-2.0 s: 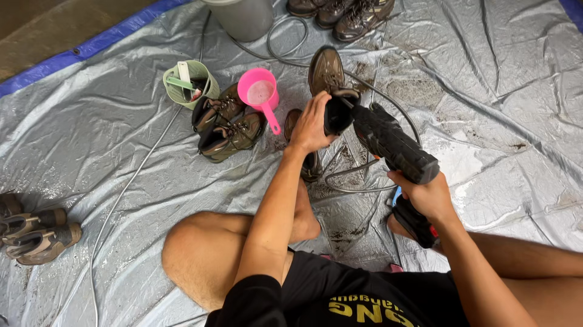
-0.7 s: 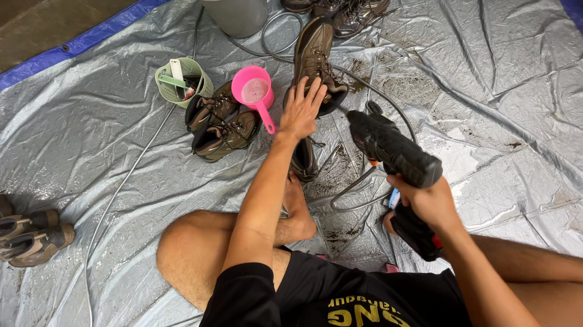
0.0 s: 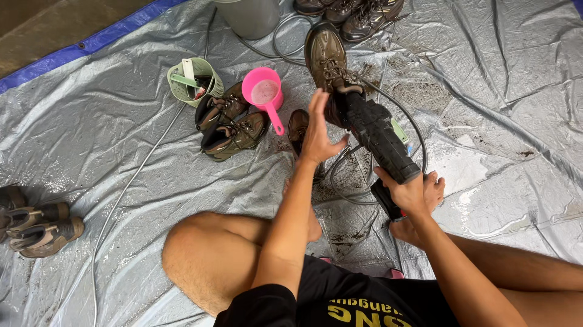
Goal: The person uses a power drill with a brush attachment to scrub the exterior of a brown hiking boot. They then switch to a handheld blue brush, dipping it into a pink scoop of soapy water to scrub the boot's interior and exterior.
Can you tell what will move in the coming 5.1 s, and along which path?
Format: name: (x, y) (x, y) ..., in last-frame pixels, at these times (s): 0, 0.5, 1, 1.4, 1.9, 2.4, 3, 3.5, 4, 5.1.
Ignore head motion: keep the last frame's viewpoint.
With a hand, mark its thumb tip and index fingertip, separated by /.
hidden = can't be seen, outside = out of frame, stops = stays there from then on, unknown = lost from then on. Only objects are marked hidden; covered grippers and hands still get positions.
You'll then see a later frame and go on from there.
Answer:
brown hiking boot: (330, 71) (335, 63) (326, 46) (344, 54) (323, 44) (314, 65) (314, 62) (307, 59) (308, 59) (294, 59)
black cordless pressure washer gun: (383, 141) (391, 140) (396, 130) (387, 138) (392, 131) (380, 136) (380, 143) (379, 151) (379, 139) (387, 147)
left hand: (350, 134)/(328, 92) (320, 75)/(347, 89) (311, 64)/(315, 74) (322, 68)/(295, 52) (306, 56)/(320, 50) (302, 82)/(321, 94) (304, 78)/(307, 98) (295, 79)/(308, 95) (295, 79)/(313, 84) (289, 78)/(290, 79)
right hand: (377, 168)/(383, 180) (383, 171)/(389, 186) (394, 162)/(398, 170) (383, 165)/(406, 165) (387, 164)/(390, 168) (377, 165)/(384, 181) (384, 170)/(391, 189) (378, 178)/(386, 187) (374, 168)/(380, 180) (391, 171)/(398, 184)

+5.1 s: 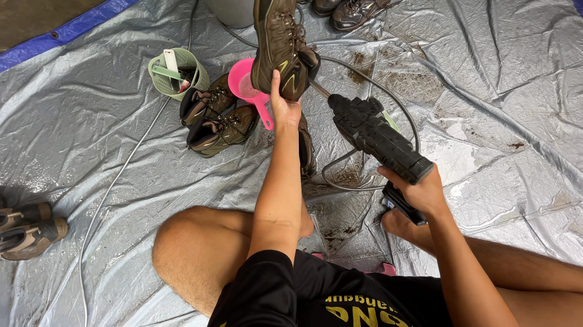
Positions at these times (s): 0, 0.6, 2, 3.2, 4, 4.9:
brown hiking boot: (281, 47) (266, 47) (322, 60) (300, 51) (293, 60) (293, 61)
black cordless pressure washer gun: (379, 140) (397, 142) (390, 138) (398, 133) (433, 143) (426, 151)
left hand: (276, 68)/(278, 69) (262, 70)/(259, 70) (309, 77)/(277, 95) (316, 94)/(284, 62) (306, 100)/(275, 67) (306, 99)/(275, 68)
right hand: (383, 165)/(390, 178) (398, 173)/(407, 191) (385, 165)/(388, 175) (395, 162)/(400, 170) (435, 175)/(453, 189) (438, 183)/(452, 186)

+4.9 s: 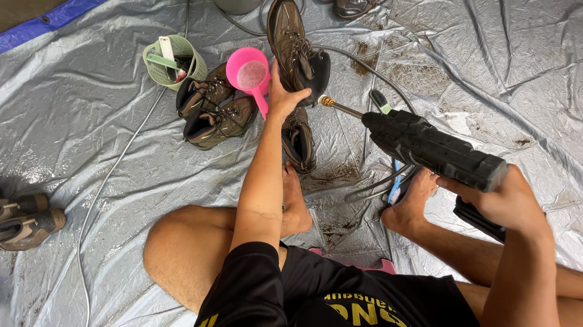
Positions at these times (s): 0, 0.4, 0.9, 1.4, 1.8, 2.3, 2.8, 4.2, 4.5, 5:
brown hiking boot: (295, 51) (295, 51) (309, 50) (311, 53) (306, 46) (329, 29) (336, 31) (318, 34) (309, 25) (291, 6)
black cordless pressure washer gun: (432, 150) (433, 140) (393, 129) (416, 130) (424, 135) (407, 116) (403, 118) (398, 132) (408, 137) (389, 139)
left hand: (308, 92)/(276, 58) (309, 92)/(275, 59) (320, 95)/(290, 59) (316, 102)/(289, 56) (314, 100)/(280, 51) (322, 77)/(298, 16) (324, 82)/(303, 18) (325, 50)/(302, 58) (312, 47)/(313, 49) (303, 23)/(288, 37)
right hand: (442, 183)/(457, 186) (438, 179)/(440, 166) (391, 160)/(403, 168) (412, 160)/(422, 164) (423, 171)/(432, 159) (400, 146)/(397, 141) (399, 151)/(397, 143) (399, 168)/(416, 172) (403, 167)/(411, 176) (393, 177)/(409, 179)

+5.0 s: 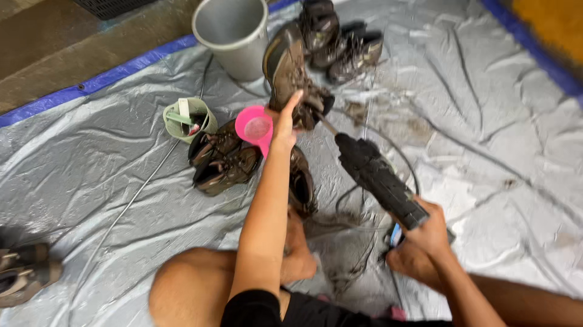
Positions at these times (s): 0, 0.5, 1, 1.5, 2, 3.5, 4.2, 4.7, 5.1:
brown hiking boot: (291, 76) (303, 80) (314, 72) (319, 83) (314, 78) (308, 81) (299, 94) (288, 83) (270, 79)
black cordless pressure washer gun: (381, 180) (376, 157) (390, 157) (395, 160) (386, 161) (386, 166) (415, 172) (409, 175) (400, 175)
left hand: (302, 88)/(290, 99) (312, 93)/(275, 92) (324, 92)/(274, 71) (323, 104)/(275, 76) (323, 90)/(286, 96) (316, 95)/(268, 90) (301, 109)/(275, 87) (294, 94)/(261, 85) (278, 87)/(254, 96)
right hand: (389, 214)/(403, 215) (380, 184)/(388, 190) (387, 181)/(391, 194) (392, 184)/(396, 186) (377, 191)/(387, 202) (390, 190)/(398, 193) (417, 194)/(422, 202) (410, 200)/(419, 201) (402, 203)/(412, 203)

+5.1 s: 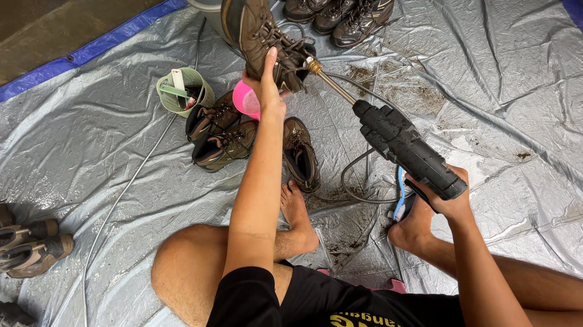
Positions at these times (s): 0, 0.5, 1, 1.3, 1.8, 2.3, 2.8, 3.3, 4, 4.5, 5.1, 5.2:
brown hiking boot: (266, 44) (259, 45) (288, 52) (288, 47) (321, 48) (325, 37) (297, 39) (289, 76) (341, 108) (341, 109) (320, 102) (321, 104)
black cordless pressure washer gun: (408, 150) (405, 153) (406, 149) (404, 147) (403, 142) (394, 124) (406, 131) (463, 136) (411, 139) (412, 138) (407, 163) (408, 162)
left hand: (274, 52)/(250, 63) (267, 58)/(243, 65) (289, 66)/(284, 60) (293, 61)/(261, 54) (327, 72)/(277, 23) (330, 66)/(278, 17) (309, 59)/(252, 36) (288, 82)/(312, 93) (339, 132)/(321, 112) (343, 133)/(337, 123) (307, 128)/(293, 104) (306, 128)/(296, 105)
right hand: (409, 180)/(419, 179) (409, 184)/(417, 180) (405, 175)/(417, 187) (407, 172)/(418, 182) (405, 170)/(410, 177) (391, 153)/(401, 164) (409, 159)/(420, 175) (458, 162)/(450, 158) (401, 151)/(400, 161) (396, 154)/(396, 161) (399, 183)/(400, 192) (402, 182)/(402, 191)

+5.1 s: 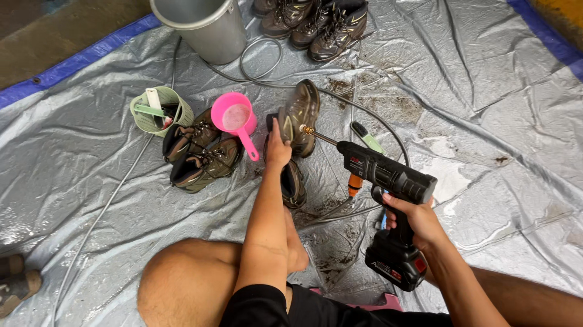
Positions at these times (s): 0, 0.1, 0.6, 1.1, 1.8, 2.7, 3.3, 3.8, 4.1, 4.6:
brown hiking boot: (300, 116) (301, 118) (297, 118) (299, 118) (297, 116) (307, 107) (304, 103) stops
black cordless pressure washer gun: (388, 174) (389, 173) (395, 178) (399, 182) (407, 187) (413, 169) (411, 151) (411, 160) (416, 163) (417, 162)
left hand: (288, 142)/(273, 119) (288, 142)/(275, 119) (288, 143)/(275, 118) (297, 151)/(280, 121) (295, 149)/(288, 124) (300, 122)/(306, 110) (293, 110)/(295, 103) (291, 124)/(291, 98) (291, 131)/(294, 99) (298, 127)/(294, 101)
right hand: (382, 195)/(383, 203) (384, 193)/(385, 203) (396, 202)/(398, 210) (397, 204)/(401, 213) (406, 209)/(410, 217) (405, 189)/(406, 199) (403, 168)/(404, 180) (402, 176)/(401, 187) stops

